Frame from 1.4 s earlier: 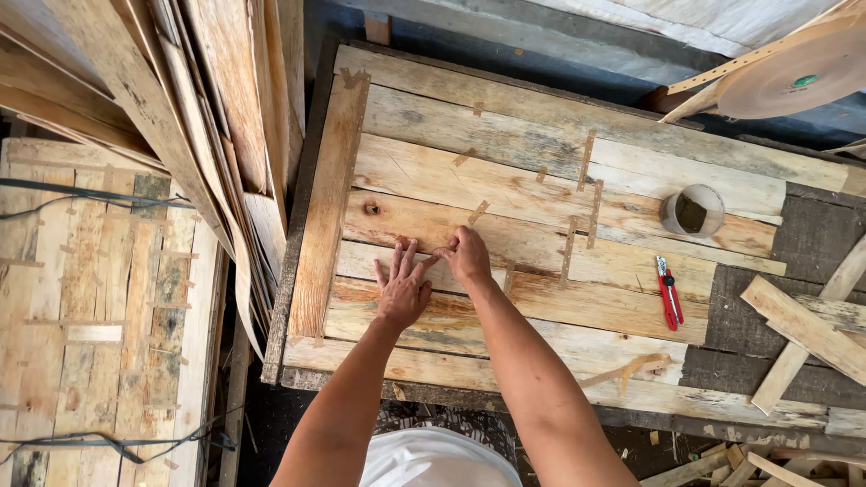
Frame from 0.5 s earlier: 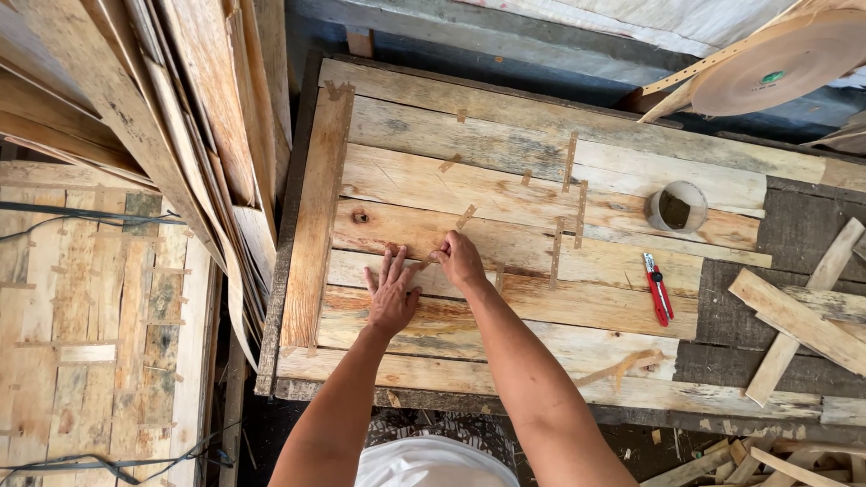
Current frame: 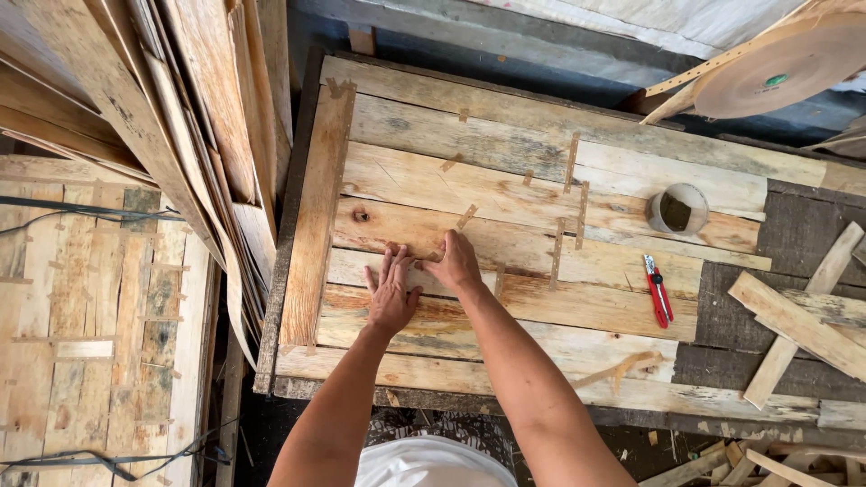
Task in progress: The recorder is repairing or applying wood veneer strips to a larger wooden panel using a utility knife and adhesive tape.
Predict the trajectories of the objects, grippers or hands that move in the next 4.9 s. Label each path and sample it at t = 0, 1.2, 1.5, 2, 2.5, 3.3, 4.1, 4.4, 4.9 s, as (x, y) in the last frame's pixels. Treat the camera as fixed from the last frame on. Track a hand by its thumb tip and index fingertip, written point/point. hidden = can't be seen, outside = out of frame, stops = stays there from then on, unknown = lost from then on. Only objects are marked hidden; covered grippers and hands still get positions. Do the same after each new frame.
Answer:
right hand: (419, 265)/(444, 245) (422, 263)/(445, 245) (425, 259)/(446, 248) (431, 253)/(448, 248) (423, 264)/(445, 246) (427, 256)/(447, 246) (422, 265)/(445, 242) (421, 269)/(446, 242) (427, 260)/(447, 248)

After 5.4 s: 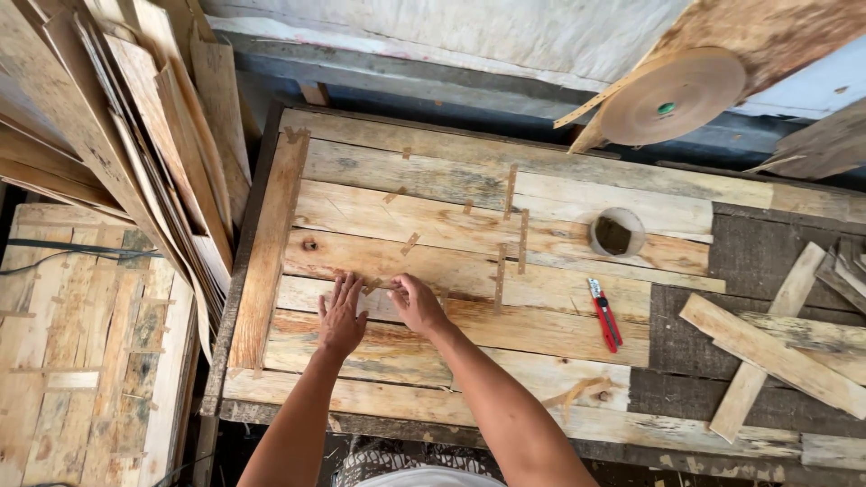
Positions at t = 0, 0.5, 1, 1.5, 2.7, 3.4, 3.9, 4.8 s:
red utility knife: (605, 315) (605, 315) (594, 307) (552, 299) (400, 215) (388, 210) stops
left hand: (364, 315)/(359, 277) (440, 327)/(433, 329) (450, 327)/(437, 329) (393, 276)/(386, 264) (379, 221)/(366, 195) stops
right hand: (388, 293)/(392, 283) (547, 318)/(555, 306) (589, 324)/(605, 311) (550, 312)/(555, 301) (408, 232)/(408, 210) (402, 233)/(393, 200) stops

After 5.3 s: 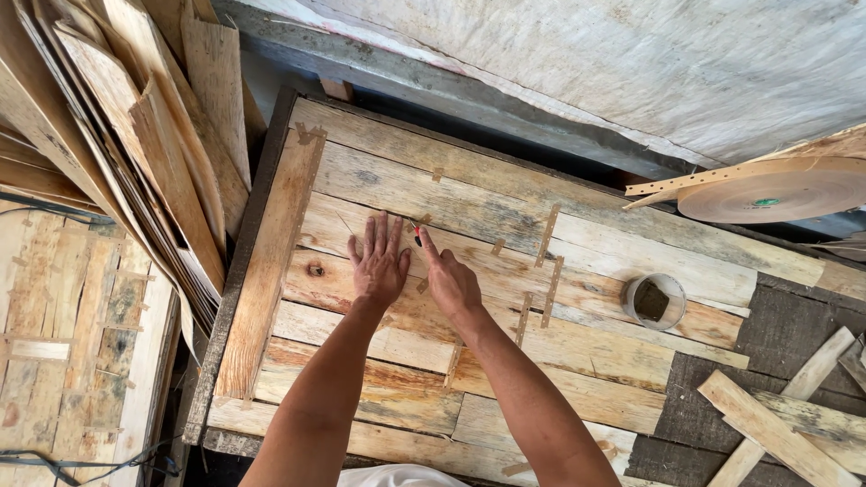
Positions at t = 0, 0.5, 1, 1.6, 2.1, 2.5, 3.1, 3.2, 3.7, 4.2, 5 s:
red utility knife: (419, 238) (418, 241) (417, 241) (415, 243) (416, 244) (419, 248) (426, 259) (426, 259) (429, 261) (428, 264) (453, 261)
right hand: (437, 269)/(425, 227) (442, 268)/(422, 227) (438, 267)/(419, 226) (438, 271)/(419, 229) (440, 272)/(420, 230) (439, 275)/(421, 233) (449, 288)/(429, 246) (451, 288)/(430, 245) (455, 289)/(434, 251) (447, 291)/(435, 256) (457, 281)/(464, 249)

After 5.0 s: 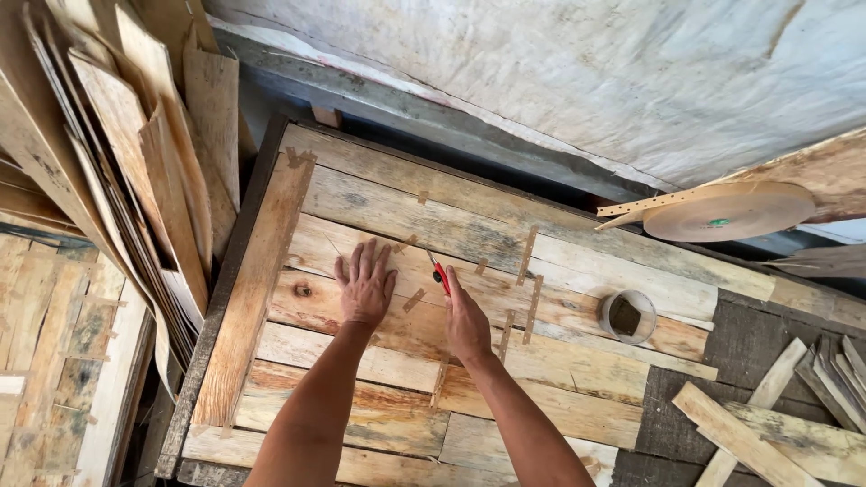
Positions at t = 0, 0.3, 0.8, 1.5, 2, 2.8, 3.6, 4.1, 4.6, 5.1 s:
red utility knife: (442, 277) (443, 276) (442, 279) (443, 280) (420, 263) (419, 263) (413, 261) stops
right hand: (446, 297)/(453, 266) (447, 295)/(454, 267) (446, 296)/(452, 269) (446, 299)/(453, 271) (430, 286)/(429, 253) (429, 289)/(430, 252) (423, 291)/(422, 252) stops

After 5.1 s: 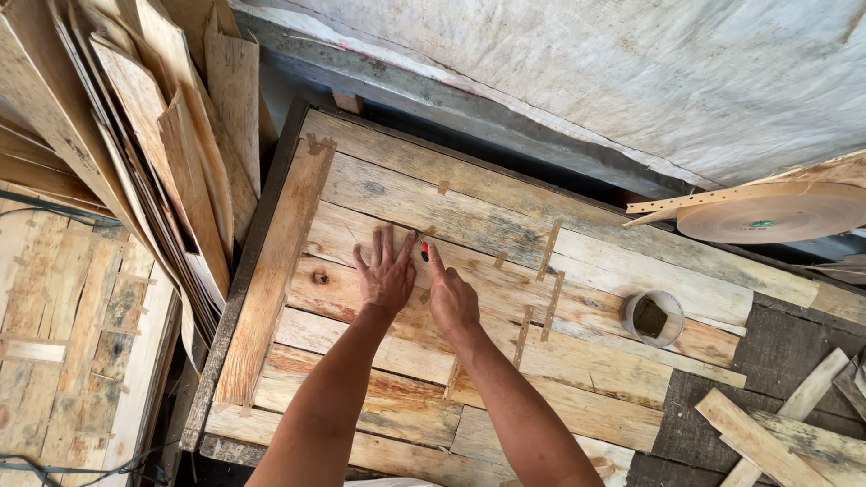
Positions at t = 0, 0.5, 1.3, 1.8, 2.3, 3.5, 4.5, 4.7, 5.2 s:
red utility knife: (425, 252) (428, 259) (430, 264) (445, 261) (439, 257) (470, 289) (477, 320) (481, 322) (486, 322)
left hand: (410, 263)/(410, 230) (411, 263)/(411, 230) (410, 264)/(413, 231) (411, 262)/(411, 232) (413, 264)/(415, 233) (410, 263)/(390, 230) (404, 243)/(397, 236) (416, 228)/(400, 227) (426, 255)/(425, 254)
right hand: (435, 281)/(436, 244) (442, 287)/(439, 249) (447, 295)/(444, 258) (455, 293)/(458, 256) (448, 285)/(452, 250) (471, 310)/(478, 277) (480, 330)/(483, 327) (482, 332)/(485, 331) (485, 334)/(489, 323)

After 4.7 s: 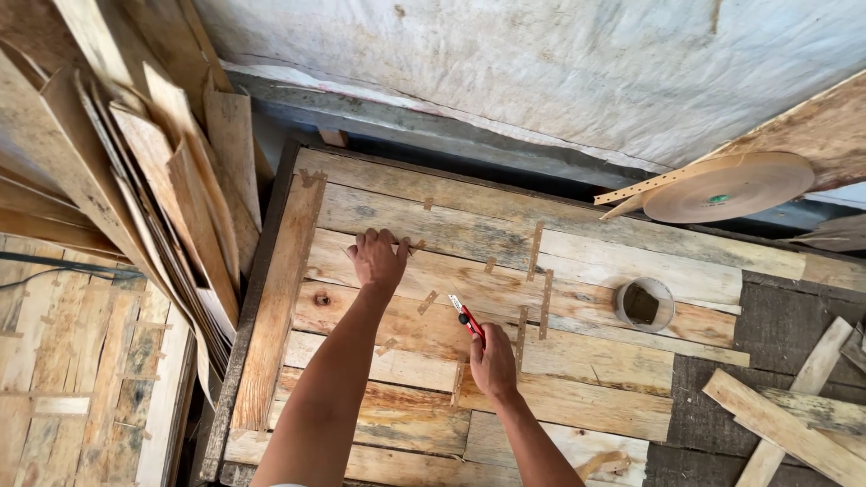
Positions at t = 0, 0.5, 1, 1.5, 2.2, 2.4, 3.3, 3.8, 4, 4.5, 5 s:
red utility knife: (470, 321) (475, 320) (482, 341) stops
large roll of brown paper tape: (725, 189) (725, 189) (725, 189) (725, 189) (725, 189) (725, 189) (683, 202) (651, 191) (644, 186) (637, 192) (625, 193)
short piece of brown tape: hidden hidden hidden hidden hidden hidden hidden (506, 294) (504, 284) (487, 281) (511, 275)
left hand: (406, 242)/(391, 243) (416, 265)/(416, 265) (444, 361)/(431, 361) (470, 380)/(475, 373) (521, 354)/(518, 346) (525, 338)/(522, 331) (570, 245)/(569, 259) (494, 288)/(488, 287) (494, 283)/(483, 287) (485, 281)/(477, 276) (510, 268)/(502, 264)
right hand: (475, 333)/(479, 332) (479, 335)/(482, 324) (486, 362)/(493, 357) (510, 396)/(511, 397) (552, 359)/(551, 344) (554, 345)/(552, 329) (573, 301)/(564, 292) (544, 318)/(535, 320) (543, 323)/(544, 333) (550, 246)/(570, 231) (543, 247)/(553, 242)

